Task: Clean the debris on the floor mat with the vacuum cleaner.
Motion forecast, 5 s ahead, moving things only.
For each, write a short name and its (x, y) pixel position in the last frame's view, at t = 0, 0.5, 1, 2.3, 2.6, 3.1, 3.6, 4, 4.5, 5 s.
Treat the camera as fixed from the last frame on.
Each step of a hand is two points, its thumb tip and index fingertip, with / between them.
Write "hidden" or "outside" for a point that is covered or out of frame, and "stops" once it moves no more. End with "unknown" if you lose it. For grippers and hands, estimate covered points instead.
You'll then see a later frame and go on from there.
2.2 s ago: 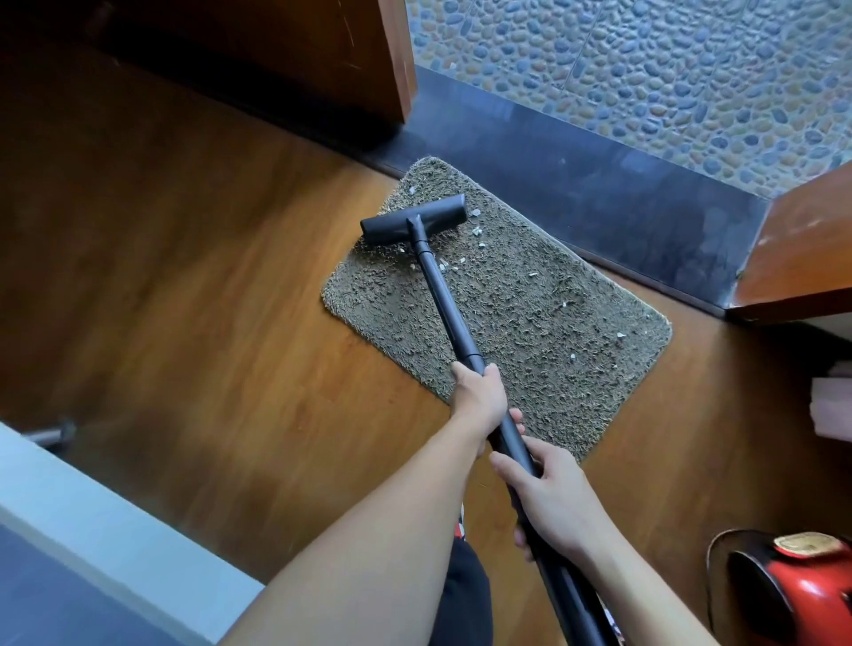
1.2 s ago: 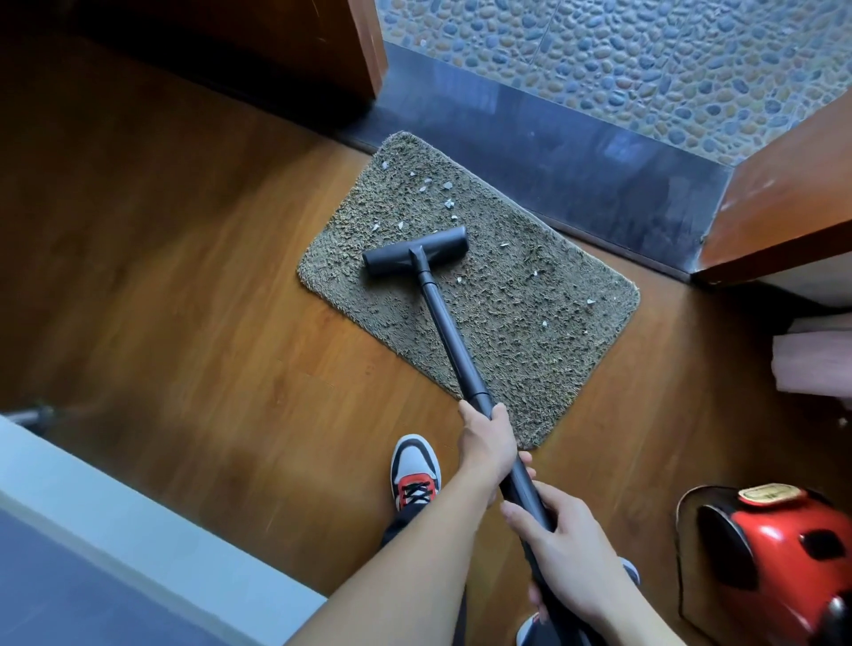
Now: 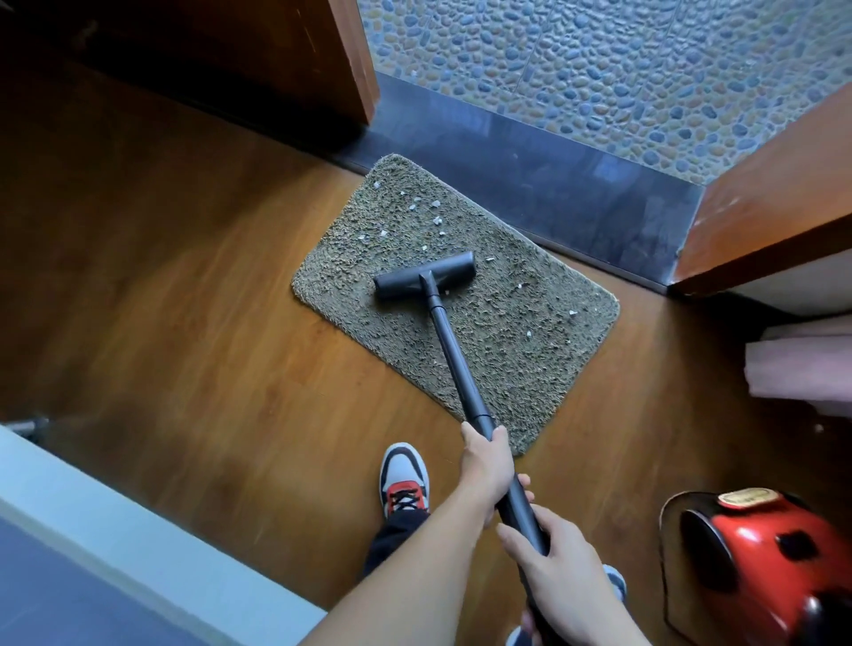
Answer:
black vacuum wand with floor nozzle: (474, 405) (482, 371) (442, 289) (450, 358) (440, 323) (459, 399) (520, 469) (515, 446) (535, 357) (567, 432)
left hand: (499, 430)/(491, 436) (503, 392)/(495, 398) (461, 309)/(453, 316) (471, 377)/(464, 384) (460, 344)/(454, 352) (482, 419)/(476, 424) (546, 498)/(541, 504) (535, 467)/(531, 475) (552, 380)/(540, 389) (581, 451)/(570, 455)
right hand: (499, 530)/(498, 520) (502, 479)/(499, 477) (445, 371)/(451, 383) (458, 459)/(458, 465) (445, 416)/(446, 424) (479, 515)/(478, 517) (558, 620)/(561, 593) (546, 577)/(544, 560) (551, 464)/(550, 475) (608, 562)/(608, 569)

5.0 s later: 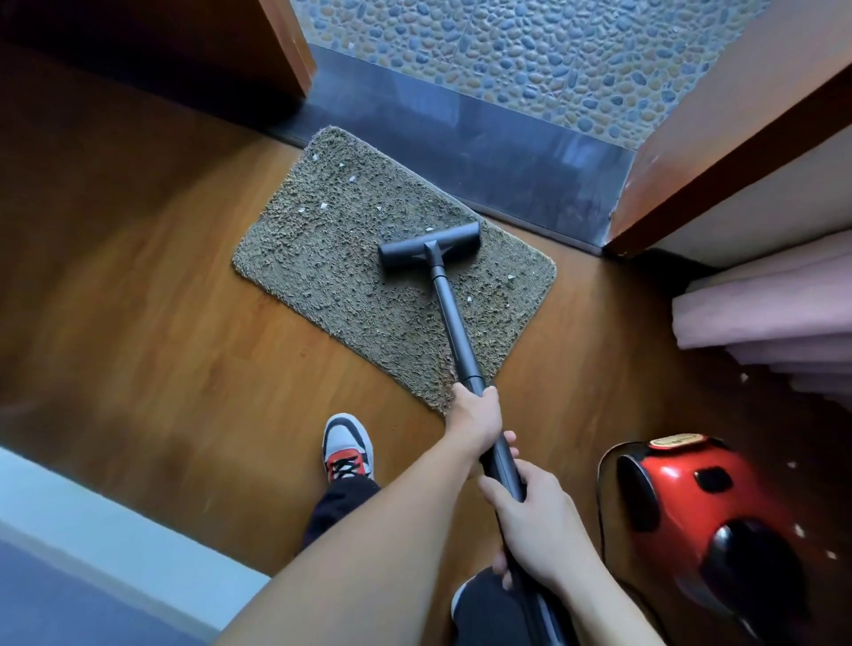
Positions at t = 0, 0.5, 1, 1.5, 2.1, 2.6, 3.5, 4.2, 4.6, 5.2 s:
black vacuum wand with floor nozzle: (467, 369) (528, 442) (504, 382) (489, 348) (532, 475) (517, 478) (536, 502) (572, 426) (575, 407) (582, 508)
left hand: (488, 392)/(482, 398) (548, 463)/(540, 468) (522, 406)/(513, 411) (504, 375)/(498, 382) (555, 500)/(541, 503) (542, 502)/(534, 509) (556, 534)/(549, 523) (581, 451)/(579, 454) (583, 429)/(581, 432) (597, 528)/(581, 522)
right hand: (488, 479)/(490, 486) (568, 574)/(565, 582) (526, 493)/(524, 501) (499, 454)/(501, 461) (561, 635)/(555, 603) (537, 625)/(533, 610) outside (577, 551)/(589, 575) (585, 522)/(599, 549) outside

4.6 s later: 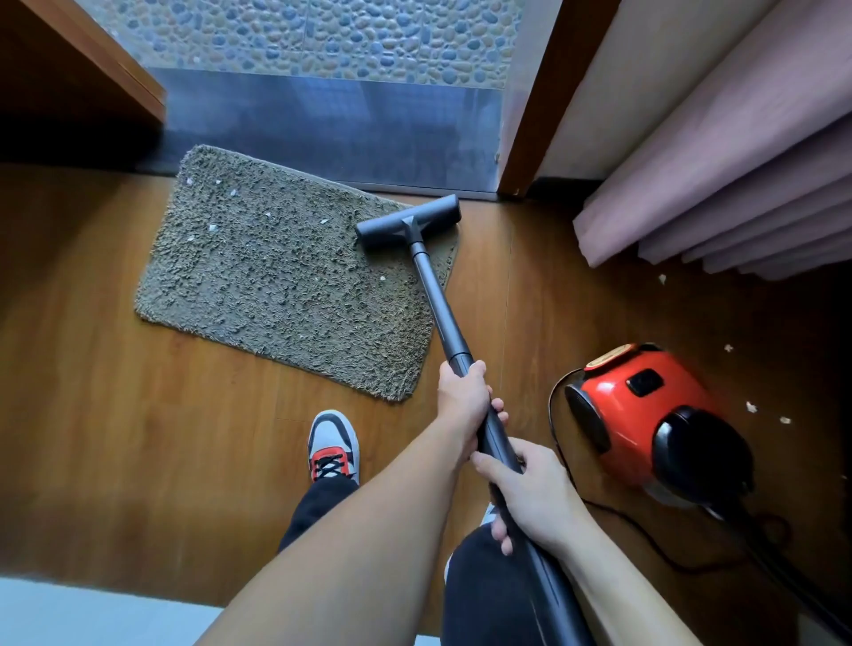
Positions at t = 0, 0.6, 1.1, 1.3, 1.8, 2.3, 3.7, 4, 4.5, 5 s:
black vacuum wand with floor nozzle: (455, 348) (490, 444) (432, 385) (398, 349) (448, 410) (431, 415) (399, 374) (426, 372) (355, 333) (212, 334)
left hand: (479, 368)/(478, 371) (516, 460)/(506, 459) (459, 401)/(461, 404) (426, 367)/(428, 372) (480, 426)/(481, 431) (462, 433)/(462, 437) (434, 394)/(434, 400) (456, 391)/(457, 396) (389, 349)/(388, 356) (246, 348)/(258, 360)
right hand: (476, 456)/(493, 477) (545, 586)/(533, 577) (475, 501)/(482, 512) (430, 458)/(445, 468) (498, 535)/(505, 548) (473, 540)/(480, 553) (438, 488)/(446, 499) (461, 491)/(476, 508) (380, 434)/(393, 442) (225, 424)/(235, 425)

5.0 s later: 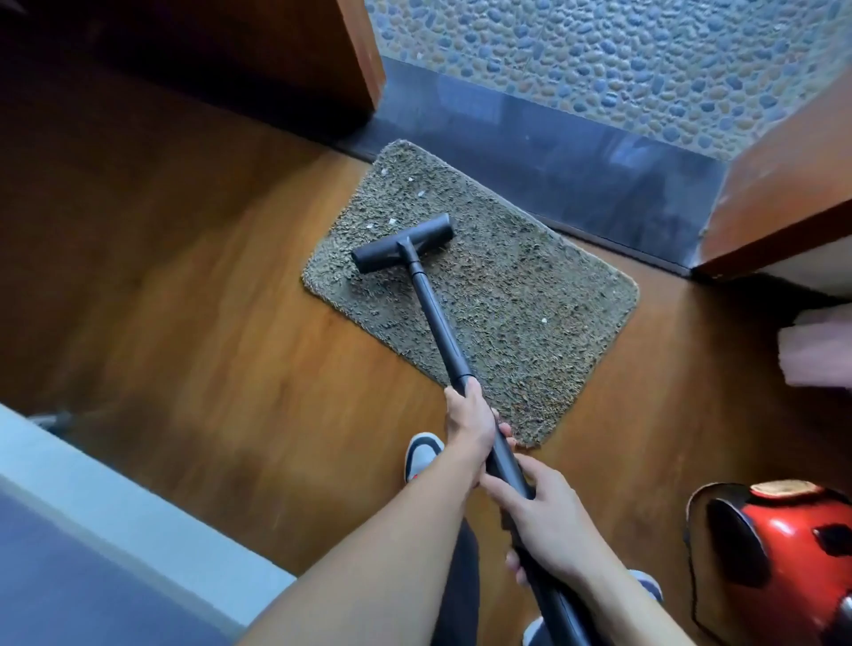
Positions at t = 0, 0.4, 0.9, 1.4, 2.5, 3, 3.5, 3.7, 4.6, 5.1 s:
black vacuum wand with floor nozzle: (458, 368) (402, 307) (409, 317) (467, 375) (459, 291) (512, 390) (477, 314) (454, 280) (508, 355) (513, 355)
left hand: (469, 384)/(477, 399) (420, 327)/(427, 342) (429, 335)/(438, 350) (486, 395)/(496, 407) (474, 312)/(480, 324) (524, 410)/(532, 423) (493, 337)/(497, 347) (471, 301)/(476, 313) (526, 375)/(529, 383) (528, 374)/(530, 383)
right hand: (484, 479)/(490, 481) (416, 397)/(423, 404) (432, 414)/(434, 419) (501, 491)/(497, 492) (473, 383)/(480, 397) (543, 509)/(539, 511) (493, 414)/(497, 428) (468, 370)/(475, 383) (540, 467)/(539, 474) (546, 463)/(547, 474)

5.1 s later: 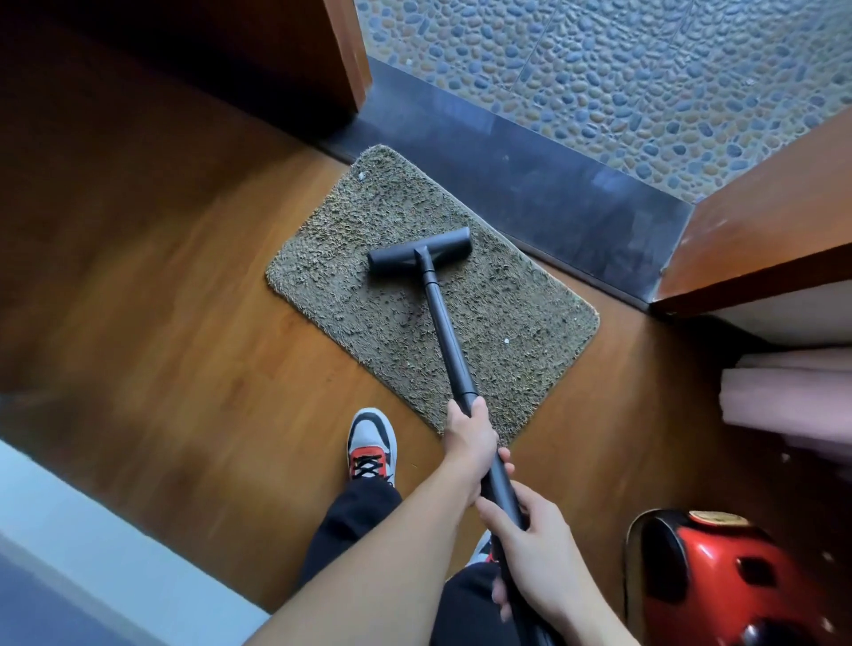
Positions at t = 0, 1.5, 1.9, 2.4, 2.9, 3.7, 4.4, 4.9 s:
black vacuum wand with floor nozzle: (462, 384) (423, 340) (370, 251) (368, 256) (396, 334) (356, 228) (385, 300) (374, 278)
left hand: (476, 402)/(479, 411) (438, 361)/(443, 372) (389, 274)/(396, 286) (388, 279)/(393, 291) (417, 356)/(423, 366) (376, 253)/(383, 266) (405, 321)/(412, 332) (393, 300)/(400, 313)
right hand: (479, 500)/(479, 511) (429, 446)/(426, 443) (373, 334)/(381, 344) (367, 342)/(377, 354) (406, 437)/(408, 443) (352, 298)/(364, 311) (392, 395)/(405, 406) (376, 363)/(391, 377)

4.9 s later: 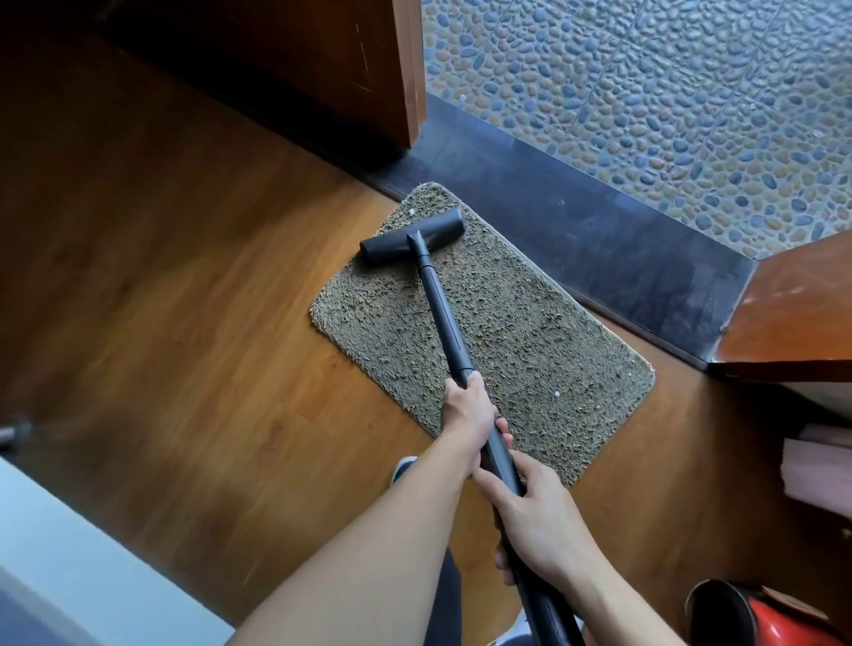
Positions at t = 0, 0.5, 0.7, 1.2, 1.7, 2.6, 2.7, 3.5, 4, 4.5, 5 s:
black vacuum wand with floor nozzle: (459, 361) (438, 298) (447, 314) (453, 336) (455, 342) (442, 308) (439, 306) (467, 392) (437, 311) (467, 358) (483, 419)
left hand: (472, 379)/(476, 390) (450, 319)/(454, 331) (462, 334)/(463, 345) (465, 355)/(468, 366) (470, 360)/(475, 372) (456, 326)/(459, 339) (453, 324)/(456, 337) (479, 409)/(484, 419) (449, 331)/(453, 344) (480, 377)/(483, 388) (494, 435)/(498, 445)
right hand: (475, 471)/(491, 488) (442, 388)/(452, 397) (463, 416)/(470, 426) (466, 436)/(471, 445) (475, 450)/(485, 461) (452, 402)/(465, 416) (448, 397)/(461, 413) (482, 512)/(488, 516) (438, 405)/(450, 416) (483, 473)/(497, 487) (502, 550)/(510, 559)

